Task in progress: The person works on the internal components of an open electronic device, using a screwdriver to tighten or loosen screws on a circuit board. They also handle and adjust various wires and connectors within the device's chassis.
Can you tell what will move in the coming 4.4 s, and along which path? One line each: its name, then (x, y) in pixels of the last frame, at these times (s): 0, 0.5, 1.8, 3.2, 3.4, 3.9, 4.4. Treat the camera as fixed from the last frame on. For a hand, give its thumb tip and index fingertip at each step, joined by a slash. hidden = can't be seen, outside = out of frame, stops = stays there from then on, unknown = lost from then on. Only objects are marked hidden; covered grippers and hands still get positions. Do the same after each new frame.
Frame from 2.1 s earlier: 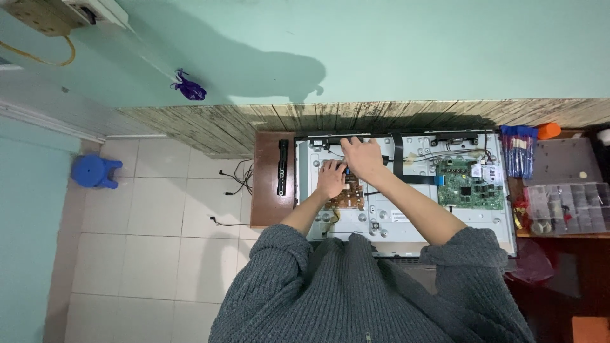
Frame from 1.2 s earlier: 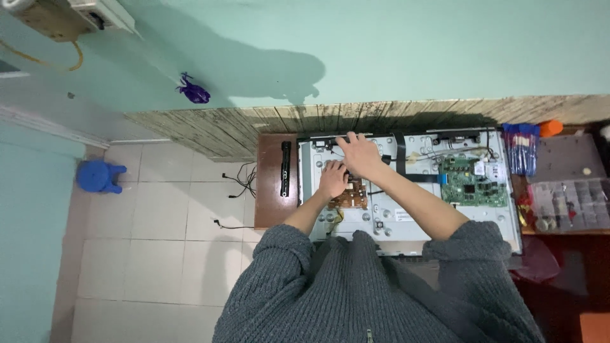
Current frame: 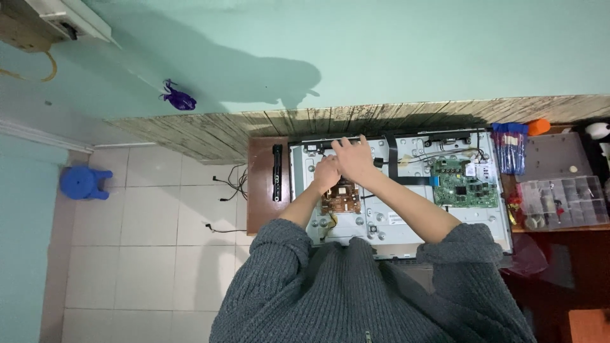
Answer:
right hand: (338, 157)/(337, 149) (336, 157)/(336, 156) (338, 157)/(337, 153) (339, 154)/(345, 150) (338, 161)/(333, 154) (337, 158)/(324, 144) (337, 156)/(334, 142)

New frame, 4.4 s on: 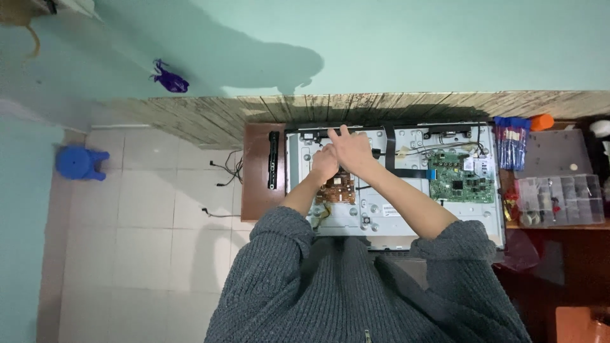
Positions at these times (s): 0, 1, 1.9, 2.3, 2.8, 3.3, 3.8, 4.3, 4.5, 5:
right hand: (333, 146)/(331, 132) (329, 147)/(328, 136) (332, 146)/(333, 137) (333, 149)/(329, 143) (336, 157)/(331, 150) (339, 152)/(339, 152) (339, 151)/(337, 143) (335, 149)/(334, 145) (336, 150)/(337, 145) (345, 148)/(346, 146)

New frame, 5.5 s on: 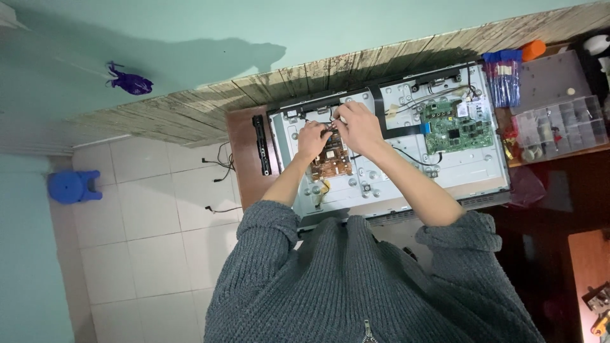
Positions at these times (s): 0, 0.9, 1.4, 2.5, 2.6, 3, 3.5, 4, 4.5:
red and white handled screwdriver: (336, 122) (369, 148) (375, 155) (364, 142) (365, 141) (355, 128) (344, 124) (333, 117) (319, 111)
left hand: (331, 132)/(325, 131) (334, 144)/(332, 142) (328, 138)/(332, 129) (325, 130)/(327, 130) (326, 130)/(327, 131) (327, 136)/(325, 138) (327, 133)/(327, 133) stops
right hand: (337, 119)/(336, 119) (397, 142)/(396, 142) (402, 151)/(402, 150) (389, 135)/(388, 135) (390, 134)/(390, 134) (371, 118)/(371, 116) (349, 115)/(351, 112) (328, 116)/(334, 105) (320, 125)/(321, 121)

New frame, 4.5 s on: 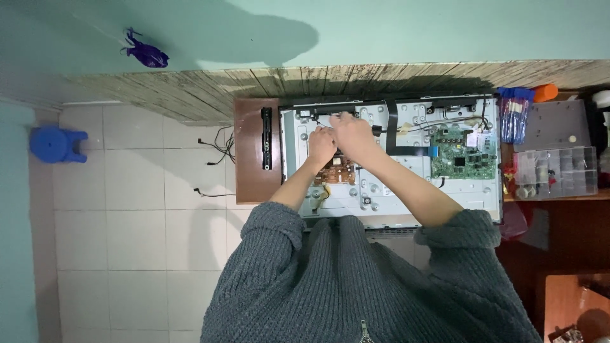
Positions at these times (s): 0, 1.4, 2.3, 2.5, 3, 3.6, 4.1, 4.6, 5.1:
right hand: (335, 132)/(337, 128) (332, 131)/(326, 119) (335, 124)/(331, 118) (329, 122)/(333, 118) (331, 129)/(326, 122) (328, 128)/(322, 115) (327, 132)/(322, 121) (333, 125)/(334, 116) (333, 126)/(326, 106)

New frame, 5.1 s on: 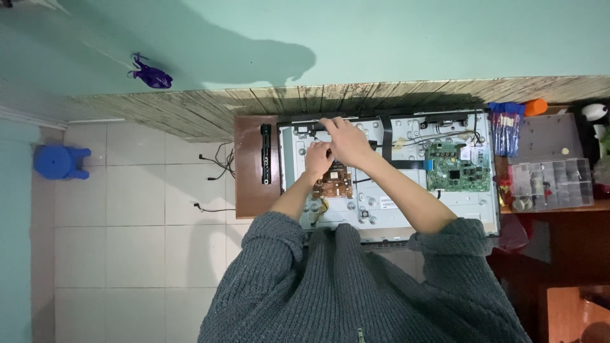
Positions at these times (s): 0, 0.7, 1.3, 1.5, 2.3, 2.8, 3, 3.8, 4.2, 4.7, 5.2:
right hand: (330, 142)/(322, 123) (329, 142)/(323, 124) (329, 143)/(325, 128) (329, 142)/(329, 127) (329, 141)/(320, 120) (331, 138)/(344, 135) (335, 143)/(336, 138) (327, 149)/(327, 140) (327, 144)/(331, 137) stops

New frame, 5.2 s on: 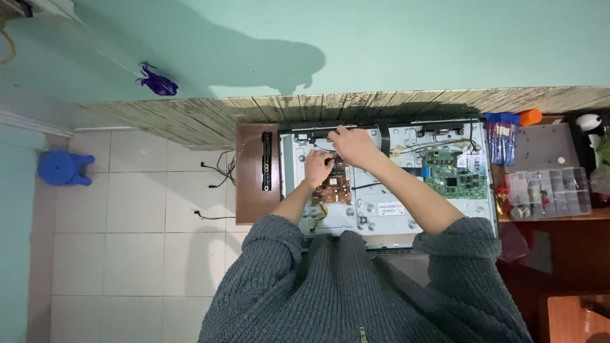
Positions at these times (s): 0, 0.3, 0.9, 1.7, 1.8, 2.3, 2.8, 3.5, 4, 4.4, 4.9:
red and white handled screwdriver: hidden hidden hidden hidden hidden hidden hidden (335, 146) (337, 149) (338, 153) (344, 160)
right hand: (336, 145)/(335, 141) (337, 153)/(333, 144) (336, 146)/(334, 138) (335, 151)/(340, 146) (337, 153)/(337, 146) (330, 151)/(324, 140) (331, 148)/(330, 138) (334, 149)/(331, 143) (337, 147)/(333, 142) (339, 154)/(335, 147) (350, 163)/(344, 158)

